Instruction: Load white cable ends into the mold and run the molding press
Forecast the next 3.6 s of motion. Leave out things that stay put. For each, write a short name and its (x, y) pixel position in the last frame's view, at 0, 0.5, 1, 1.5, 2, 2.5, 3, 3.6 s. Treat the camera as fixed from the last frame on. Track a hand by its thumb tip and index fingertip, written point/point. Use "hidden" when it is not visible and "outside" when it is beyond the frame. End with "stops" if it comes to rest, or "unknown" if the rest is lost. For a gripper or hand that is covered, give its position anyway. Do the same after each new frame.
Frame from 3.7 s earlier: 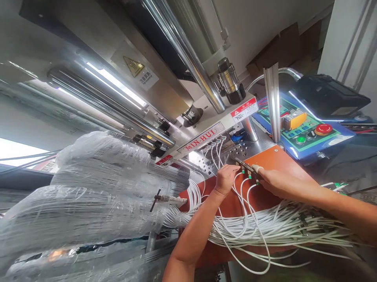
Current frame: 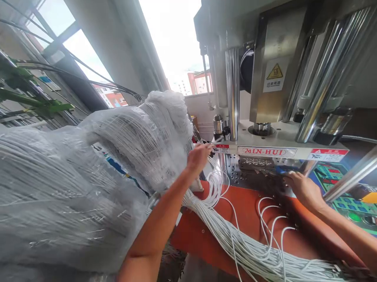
metal cable fixture bar: (290, 214) (301, 222) (282, 212) (278, 205) (258, 162) hidden hidden hidden
metal cable fixture bar: (277, 174) (307, 201) (289, 195) (294, 198) hidden hidden hidden hidden
small bunch of white cables: (213, 157) (222, 181) (222, 181) (222, 181) hidden hidden hidden hidden
small bunch of white cables: (271, 219) (270, 222) (264, 222) (263, 219) (256, 178) (251, 175) (254, 175) (260, 183)
left hand: (213, 153)/(214, 155) (279, 206)/(292, 201) (271, 203)/(279, 200) (266, 198)/(274, 192) (250, 161)/(248, 155) (244, 154)/(245, 152) (247, 158)/(249, 155) (262, 168)/(263, 163)
right hand: (287, 178)/(288, 180) (332, 213)/(333, 216) (300, 203)/(303, 204) (291, 219)/(283, 206) (267, 164)/(262, 158) unknown

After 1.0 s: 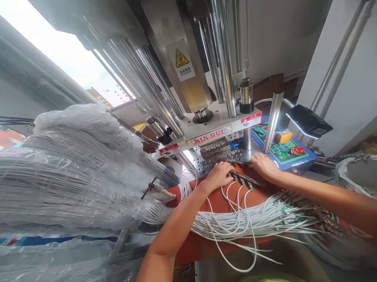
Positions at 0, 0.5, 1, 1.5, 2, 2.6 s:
metal cable fixture bar: (246, 179) (241, 174) (217, 146) hidden hidden hidden
small bunch of white cables: (237, 193) (235, 192) (220, 161) (216, 160) (218, 159) (224, 164)
left hand: (233, 178)/(237, 172) (228, 176)/(232, 168) (209, 150)/(206, 145) (202, 145)/(202, 143) (204, 148)/(206, 145) (218, 152)/(218, 147)
right hand: (252, 166)/(254, 165) (249, 182)/(241, 176) (222, 146)/(216, 142) unknown

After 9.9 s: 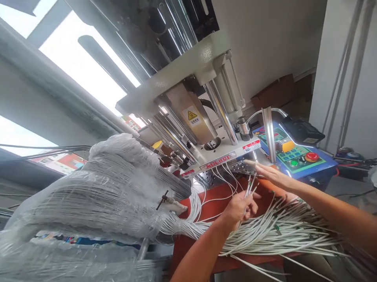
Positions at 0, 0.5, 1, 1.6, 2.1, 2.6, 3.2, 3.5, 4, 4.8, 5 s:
metal cable fixture bar: (250, 170) (250, 174) (254, 173) (254, 180) (253, 181) (252, 181) stops
small bunch of white cables: (249, 190) (247, 192) (245, 194) (248, 194) (249, 193) (248, 194) (241, 199) stops
left hand: (254, 195)/(259, 197) (253, 187)/(251, 184) (253, 189)/(249, 187) (256, 191)/(256, 194) (259, 195)/(256, 195) (258, 195)/(253, 196) (241, 184)/(242, 186) (243, 185)/(242, 183) (250, 191)/(249, 191) (247, 185)/(247, 183) (240, 179)/(238, 178)
right hand: (258, 168)/(245, 163) (259, 181)/(249, 175) (270, 182)/(261, 176) (263, 190)/(261, 187) (263, 192)/(261, 190) (261, 195)/(259, 190) (254, 196)/(257, 192) (254, 196)/(255, 191) (253, 195)/(256, 188) stops

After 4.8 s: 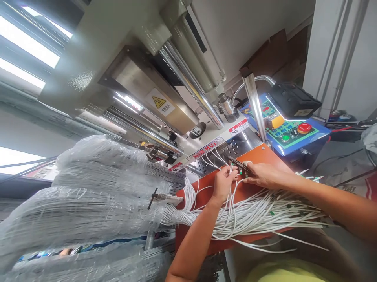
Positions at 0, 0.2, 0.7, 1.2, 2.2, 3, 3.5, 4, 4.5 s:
left hand: (236, 170)/(237, 168) (229, 165)/(227, 164) (232, 168)/(232, 168) (236, 171)/(236, 172) (232, 167)/(232, 165) (228, 167)/(229, 171) stops

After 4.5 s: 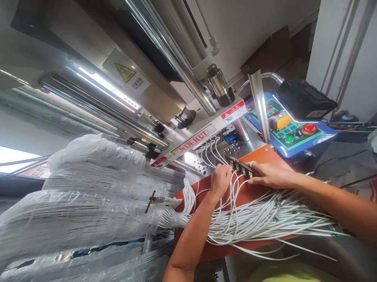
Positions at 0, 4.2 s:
metal cable fixture bar: (244, 166) (251, 172)
small bunch of white cables: (211, 154) (212, 164)
left hand: (229, 169)/(232, 173) (220, 159)/(222, 167)
right hand: (249, 181)/(253, 175) (213, 140)/(216, 141)

